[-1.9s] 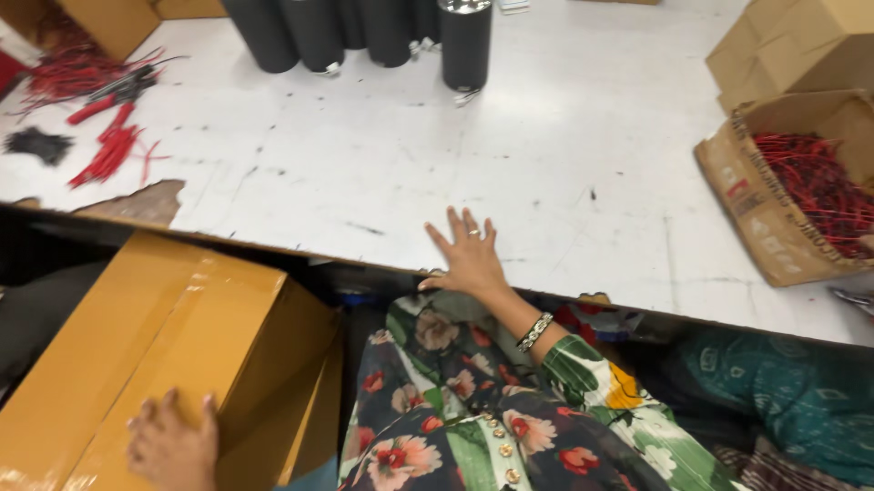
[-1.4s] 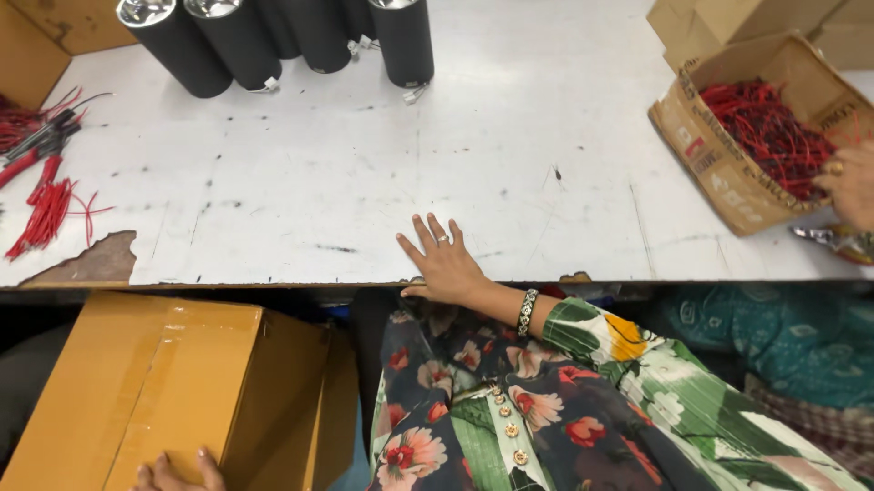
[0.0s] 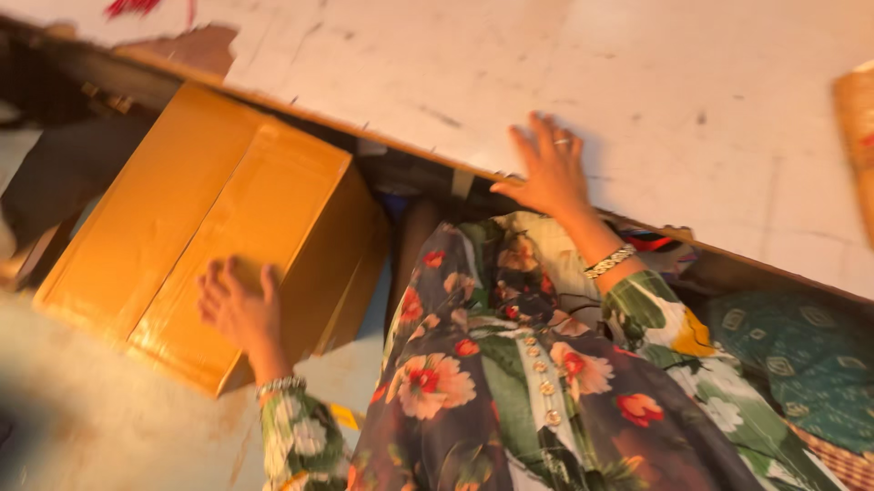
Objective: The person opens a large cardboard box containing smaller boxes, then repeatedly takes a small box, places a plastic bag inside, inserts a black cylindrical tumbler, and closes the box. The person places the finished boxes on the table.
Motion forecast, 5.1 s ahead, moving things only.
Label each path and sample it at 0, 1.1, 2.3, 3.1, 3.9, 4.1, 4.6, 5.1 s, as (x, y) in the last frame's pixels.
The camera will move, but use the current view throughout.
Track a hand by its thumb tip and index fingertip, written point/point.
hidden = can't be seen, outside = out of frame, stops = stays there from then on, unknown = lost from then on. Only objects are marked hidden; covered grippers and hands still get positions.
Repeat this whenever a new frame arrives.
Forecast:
left hand: (267, 267)/(229, 259) (258, 269)/(221, 262) (254, 267)/(218, 261) (261, 259)/(225, 252) (257, 269)/(221, 262) (254, 277)/(220, 272) (253, 298)/(222, 296) unknown
right hand: (495, 191)/(516, 129) (498, 176)/(506, 140) outside outside outside/(640, 431) (551, 164)/(562, 110) (565, 190)/(575, 153) (567, 175)/(580, 144)

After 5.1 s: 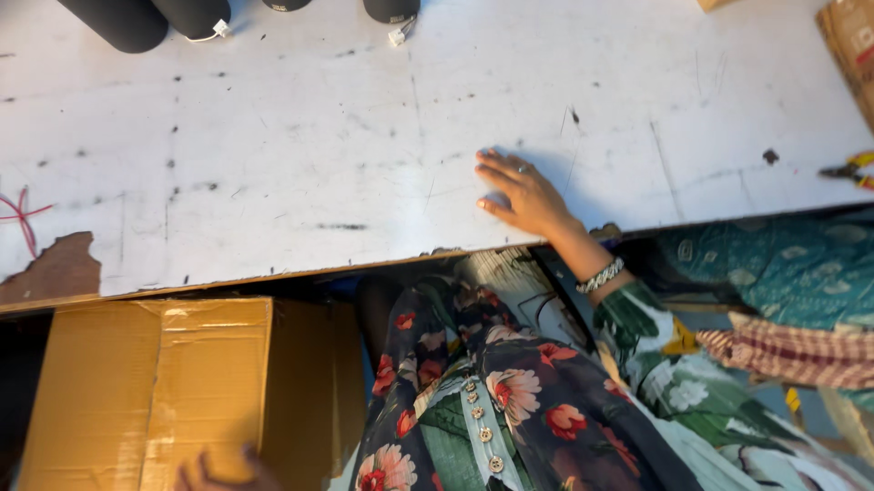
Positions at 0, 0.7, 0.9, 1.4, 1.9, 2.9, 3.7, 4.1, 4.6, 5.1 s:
large yellow-brown cardboard carton: (178, 402) (178, 402) (178, 402) (178, 402) (180, 430) (203, 425) (212, 438) (207, 423) (212, 426) (291, 410)
right hand: (480, 202)/(477, 169) (485, 184)/(480, 163) (486, 178)/(479, 159) (491, 177)/(481, 158) (345, 325)/(324, 308) (328, 320)/(310, 274) (361, 279)/(349, 269) (400, 349)/(379, 329) (333, 413)/(297, 422) (386, 357)/(377, 367)

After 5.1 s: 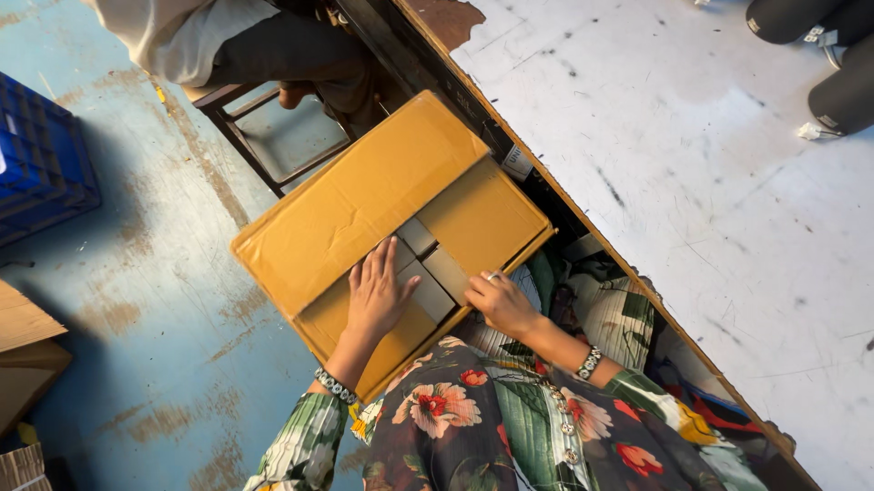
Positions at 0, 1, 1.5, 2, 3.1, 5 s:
large yellow-brown cardboard carton: (393, 245) (383, 231) (370, 246) (367, 245) (325, 288) (450, 199)
left hand: (416, 276)/(388, 237) (394, 257)/(383, 227) (242, 313)/(200, 304) (274, 319)/(269, 312) (232, 363)/(232, 353) (443, 272)/(416, 232)
right hand: (480, 298)/(469, 296) (464, 305)/(465, 286) (468, 297)/(463, 274) (469, 288)/(458, 282) (492, 241)/(487, 225) unknown

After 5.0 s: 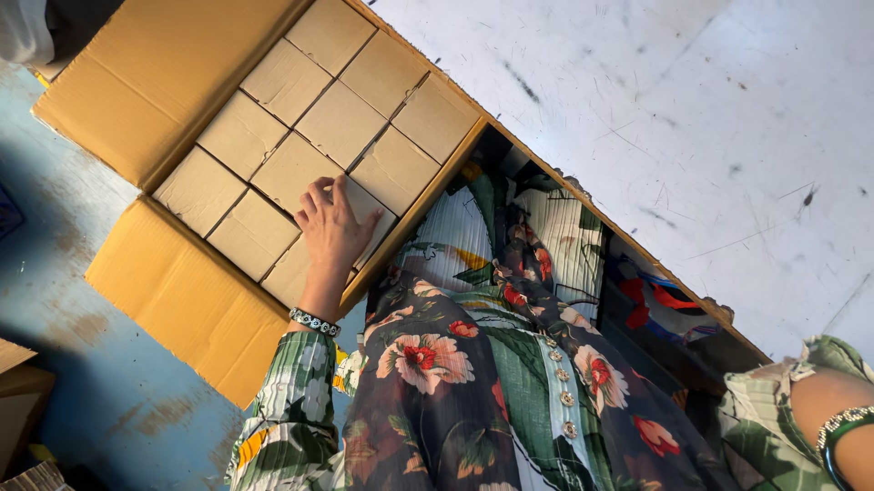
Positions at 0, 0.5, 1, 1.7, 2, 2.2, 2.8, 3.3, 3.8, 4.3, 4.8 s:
small brown cardboard box: (361, 214) (361, 214) (381, 172) (368, 166) (368, 162) (355, 159) (384, 153) (711, 153) (747, 138) (723, 152) (723, 169)
left hand: (379, 215)/(339, 178) (411, 202)/(378, 146) (391, 194)/(367, 128) (386, 192)/(371, 127) (385, 193)/(360, 136) (365, 187)/(336, 126) (379, 174)/(360, 130) (494, 200)/(516, 161) (669, 203)/(708, 145) (645, 215)/(653, 186) (637, 233)/(645, 217)

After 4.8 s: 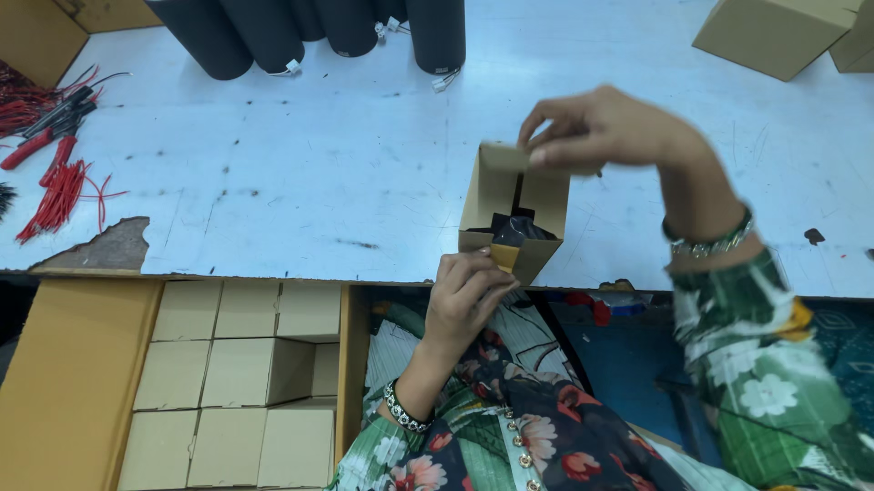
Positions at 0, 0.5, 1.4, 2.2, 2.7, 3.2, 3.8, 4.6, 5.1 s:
small brown cardboard box: (515, 215) (516, 215) (496, 213) (486, 207) (487, 214) (486, 217) (486, 217) (486, 217) hidden
clear plastic bag: (516, 228) (516, 228) (516, 228) (516, 228) (493, 168) (466, 176) (491, 183) (515, 184) (521, 196)
left hand: (513, 286)/(505, 275) (514, 280)/(507, 266) (420, 198)/(422, 182) (413, 212)/(359, 163) (453, 129)/(449, 123) (410, 129)/(407, 128) (467, 183)/(462, 143) unknown
right hand: (533, 158)/(527, 138) (522, 147)/(519, 96) (528, 252)/(507, 212) (558, 227)/(597, 159) (522, 213)/(541, 147) (500, 185)/(502, 157) (518, 192)/(527, 157) (554, 182)/(560, 194) (538, 192)/(546, 190)

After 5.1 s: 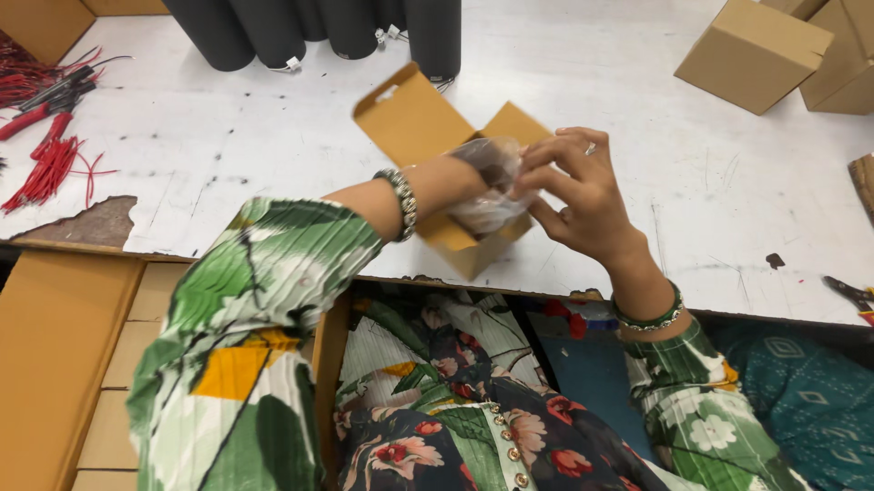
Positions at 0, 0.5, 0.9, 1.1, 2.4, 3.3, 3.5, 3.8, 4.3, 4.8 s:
small brown cardboard box: hidden hidden hidden hidden (410, 196) (396, 210) stops
clear plastic bag: (492, 188) hidden hidden hidden (411, 186) (442, 171) (431, 184) (435, 166) (427, 177) (424, 176)
black cylindrical tumbler: (434, 35) (434, 35) (434, 35) outside (549, 169) (615, 178) (617, 186) (621, 204) (616, 191) hidden
right hand: (517, 195)/(524, 192) (479, 165)/(490, 139) (433, 98)/(489, 56) (418, 70)/(488, 21) (522, 227)/(562, 172) (668, 236)/(578, 194) (661, 249)/(575, 191) (661, 255)/(583, 196) (619, 270)/(614, 195) (538, 187)/outside

